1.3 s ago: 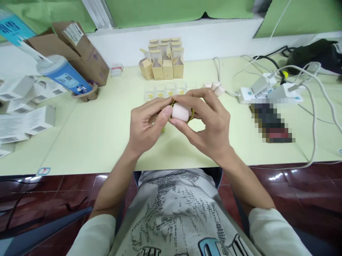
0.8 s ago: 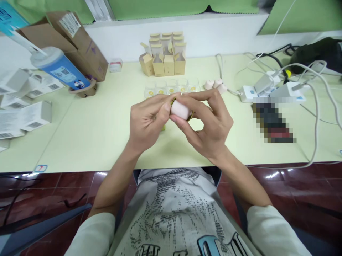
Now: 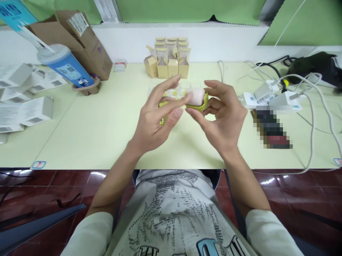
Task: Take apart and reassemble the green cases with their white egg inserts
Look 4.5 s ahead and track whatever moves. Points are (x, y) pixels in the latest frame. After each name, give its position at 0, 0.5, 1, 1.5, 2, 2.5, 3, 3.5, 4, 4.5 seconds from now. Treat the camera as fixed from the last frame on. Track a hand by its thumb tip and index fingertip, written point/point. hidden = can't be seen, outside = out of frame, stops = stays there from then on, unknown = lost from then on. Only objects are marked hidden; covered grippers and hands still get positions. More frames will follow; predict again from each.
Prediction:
green case with loop: (200, 105) (206, 96) (184, 101) stops
green case with loop: (162, 122) (162, 122) (162, 122) (162, 122) (162, 122) (162, 122) (160, 129) (163, 140) (163, 121) (155, 118)
white egg insert: (223, 94) (223, 94) (223, 94) (223, 94) (223, 94) (223, 94) (223, 94) (237, 85) (233, 70) (182, 118)
left hand: (184, 116)/(191, 100) (147, 94)/(161, 100) (144, 90)/(143, 91) (156, 104)/(150, 96) (155, 103)/(150, 97) (151, 96)/(147, 96) (165, 121)/(163, 125) (170, 145)/(176, 137) (174, 134)/(181, 110) (175, 134)/(173, 106)
right hand: (190, 109)/(203, 80) (200, 107)/(208, 87) (189, 107)/(184, 97) (187, 110)/(181, 101) (187, 109)/(181, 97) (186, 105)/(185, 92) (220, 96)/(230, 79) (231, 85)/(238, 74) (227, 69)/(230, 64) (182, 126)/(182, 110)

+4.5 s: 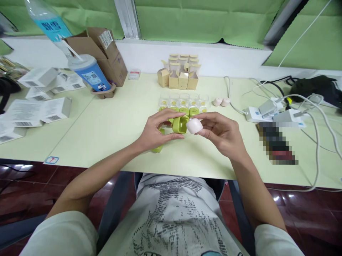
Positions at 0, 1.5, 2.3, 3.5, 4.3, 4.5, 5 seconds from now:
green case with loop: (180, 125) (181, 133) (185, 131) (182, 128) (202, 110) (198, 121) (195, 122)
white egg insert: (194, 126) (188, 132) (188, 125) (171, 131) hidden hidden hidden
left hand: (186, 141)/(187, 115) (181, 129)/(187, 121) unknown
right hand: (195, 133)/(195, 119) (177, 140)/(178, 126) (180, 132)/(180, 115) (187, 126)/(189, 129) (198, 120)/(199, 107) (198, 128)/(196, 119) (195, 127)/(192, 122)

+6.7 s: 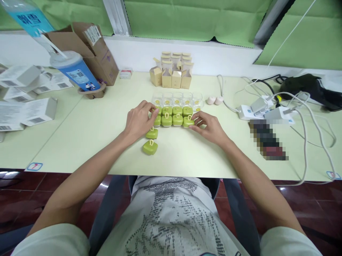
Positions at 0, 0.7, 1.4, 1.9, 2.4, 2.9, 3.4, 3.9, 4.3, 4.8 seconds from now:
green case with loop: (152, 134) (152, 134) (152, 131) (153, 129) (177, 115) (178, 122) (177, 119) (182, 118) (194, 127) (181, 124)
white egg insert: (219, 100) (219, 100) (221, 100) (242, 91) (205, 116) (190, 124) (187, 122) (191, 127) stops
left hand: (156, 110)/(155, 112) (157, 111)/(155, 113) (145, 136)/(164, 139) (152, 128)/(160, 127) (184, 127)/(180, 106) (188, 139)/(186, 114) (185, 140)/(187, 109) (187, 118)/(190, 112) (191, 118)/(188, 125) (191, 119)/(178, 135)
right hand: (186, 127)/(192, 122) (187, 124)/(192, 119) (215, 104)/(215, 98) (247, 85)/(241, 84) (208, 126)/(201, 106) (192, 131)/(189, 118) (186, 133)/(190, 113) (177, 135)/(178, 117) (178, 129)/(179, 121) (177, 129)/(180, 118)

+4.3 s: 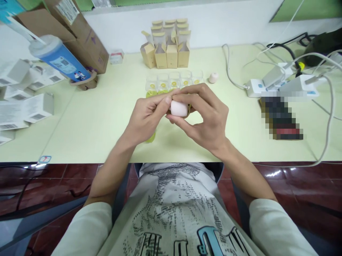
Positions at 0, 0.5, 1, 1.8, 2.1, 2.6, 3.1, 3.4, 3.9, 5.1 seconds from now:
green case with loop: (188, 110) (173, 107) (172, 104) (206, 89) (214, 71) (211, 81) (200, 94) (199, 93) stops
white egg insert: (179, 108) (178, 107) (181, 105) (205, 75) (202, 68) hidden hidden hidden hidden hidden
left hand: (180, 97)/(182, 108) (180, 98)/(171, 119) (163, 90)/(181, 98) (132, 79)/(150, 87) (156, 70)/(159, 58) (123, 66)/(124, 73) (143, 91)/(141, 91) (147, 94)/(143, 91) (146, 92)/(143, 91) (147, 89)/(143, 91)
right hand: (169, 112)/(170, 103) (168, 113)/(171, 100) (170, 110)/(168, 96) (193, 96)/(213, 59) (198, 91)/(215, 56) (204, 89)/(208, 71) (198, 102)/(195, 90) (198, 100)/(194, 89) (196, 93)/(198, 79) (196, 96)/(197, 83)

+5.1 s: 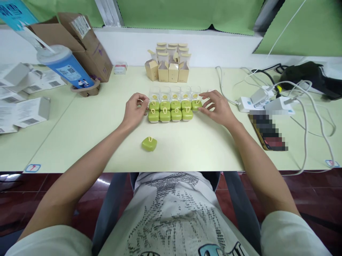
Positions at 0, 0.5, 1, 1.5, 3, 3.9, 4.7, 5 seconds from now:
green case with loop: (149, 144) (149, 144) (149, 144) (149, 144) (149, 144) (151, 141) (178, 117) (179, 118)
white egg insert: hidden hidden hidden hidden hidden (214, 91) (195, 112) (190, 116)
left hand: (151, 100)/(147, 101) (148, 100)/(146, 101) (146, 103)/(147, 101) (148, 104)/(148, 101) (148, 103)/(148, 101) (153, 146)/(163, 139) (194, 128)/(187, 105) (196, 129)/(192, 104)
right hand: (197, 109)/(197, 97) (196, 113)/(197, 101) (195, 110)/(197, 104) (196, 109)/(197, 102) (194, 113)/(198, 98) (211, 93)/(211, 88) (196, 121)/(194, 104) (194, 123)/(190, 111)

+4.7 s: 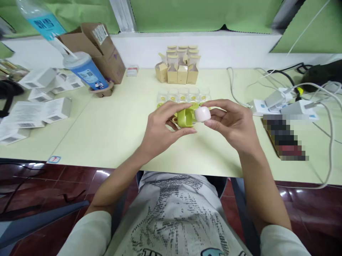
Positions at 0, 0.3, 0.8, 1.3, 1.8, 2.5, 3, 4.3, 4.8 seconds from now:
green case with loop: (185, 118) (186, 119) (184, 116) (189, 118) (188, 119) (199, 114) (210, 107) (207, 116) (207, 116)
white egg insert: (203, 114) (197, 118) (194, 116) (200, 119) (198, 120) (193, 112) (204, 103) hidden hidden
left hand: (201, 130)/(195, 107) (203, 131)/(199, 106) (203, 132)/(191, 105) (192, 114)/(200, 106) (195, 114)/(204, 114) (192, 112)/(198, 107) (168, 105)/(184, 109) (151, 98)/(153, 113) (155, 98)/(155, 116)
right hand: (203, 123)/(202, 106) (200, 125)/(197, 113) (192, 125)/(193, 108) (187, 125)/(187, 112) (186, 127)/(188, 112) (186, 123)/(197, 95) (197, 113)/(210, 97) (203, 123)/(202, 113) (203, 121)/(203, 113)

